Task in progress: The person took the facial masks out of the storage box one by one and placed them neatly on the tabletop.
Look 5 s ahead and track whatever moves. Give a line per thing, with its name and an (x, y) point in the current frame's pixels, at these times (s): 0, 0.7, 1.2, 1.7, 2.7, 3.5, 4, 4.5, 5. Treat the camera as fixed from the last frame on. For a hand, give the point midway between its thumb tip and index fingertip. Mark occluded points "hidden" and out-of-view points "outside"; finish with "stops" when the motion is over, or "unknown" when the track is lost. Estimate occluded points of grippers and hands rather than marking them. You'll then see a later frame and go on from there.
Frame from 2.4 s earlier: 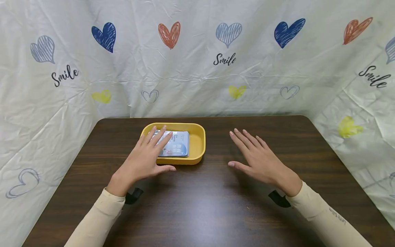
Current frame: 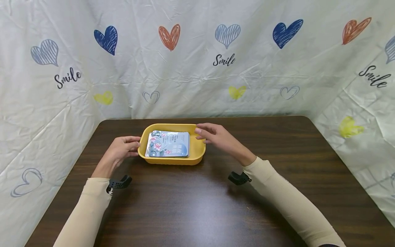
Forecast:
blue floral facial mask packet: (168, 144) (168, 144) (168, 144) (166, 144) (164, 143) (163, 144) (163, 142) (169, 141) (183, 134)
right hand: (201, 129) (190, 128) (183, 132) (182, 134) (184, 133) (179, 137) (178, 137) (185, 133) (200, 128)

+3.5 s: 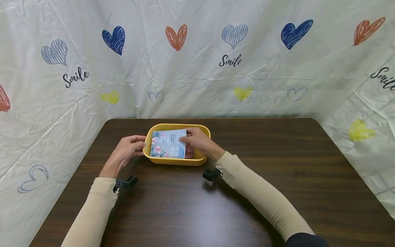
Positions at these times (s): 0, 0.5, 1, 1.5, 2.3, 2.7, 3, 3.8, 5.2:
blue floral facial mask packet: (169, 144) (168, 143) (174, 141) (189, 135) (213, 134) (228, 135) (236, 137) (232, 148) (224, 152)
right hand: (184, 137) (183, 137) (190, 133) (205, 129) (231, 125) (246, 127) (253, 129) (252, 138) (244, 127)

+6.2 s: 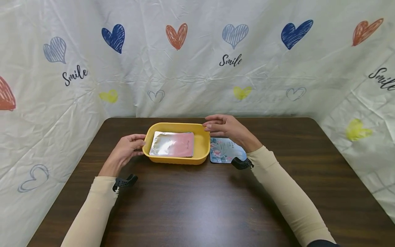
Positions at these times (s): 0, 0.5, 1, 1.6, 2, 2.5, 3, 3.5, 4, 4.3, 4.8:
pink and silver facial mask packet: (172, 144) (172, 144) (172, 144) (170, 145) (169, 145) (170, 144) (170, 144) (175, 140) (181, 138) (187, 136) (201, 133)
right hand: (212, 123) (202, 123) (193, 127) (189, 130) (190, 129) (186, 138) (182, 141) (188, 134) (196, 130) (203, 128) (217, 124)

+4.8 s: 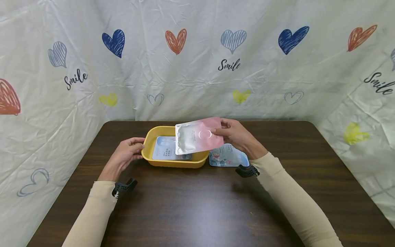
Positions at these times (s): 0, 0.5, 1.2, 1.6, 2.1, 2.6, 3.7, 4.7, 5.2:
pink and silver facial mask packet: (199, 136) (215, 134) (236, 135) (247, 139) (263, 143) (271, 149) (271, 153) stops
right hand: (216, 127) (233, 126) (257, 127) (269, 131) (285, 137) (293, 143) (294, 145) (253, 129) (234, 128)

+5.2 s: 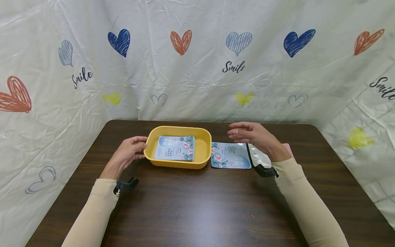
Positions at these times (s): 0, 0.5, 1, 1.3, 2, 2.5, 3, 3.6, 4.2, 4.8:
right hand: (237, 129) (223, 127) (212, 127) (206, 127) (194, 131) (187, 136) (187, 137) (188, 135) (188, 140) (183, 141)

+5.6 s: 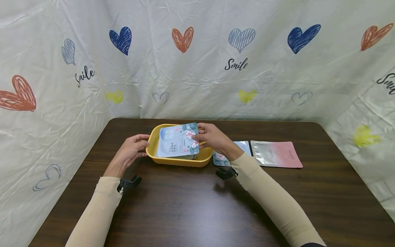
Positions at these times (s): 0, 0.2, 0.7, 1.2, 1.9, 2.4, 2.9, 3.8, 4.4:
blue floral facial mask packet: (178, 140) (181, 138) (190, 137) (199, 138) (214, 148) (225, 155) (234, 165) (236, 182) (236, 183)
right hand: (196, 133) (201, 130) (210, 130) (220, 131) (234, 141) (245, 147) (255, 154) (255, 171) (259, 172)

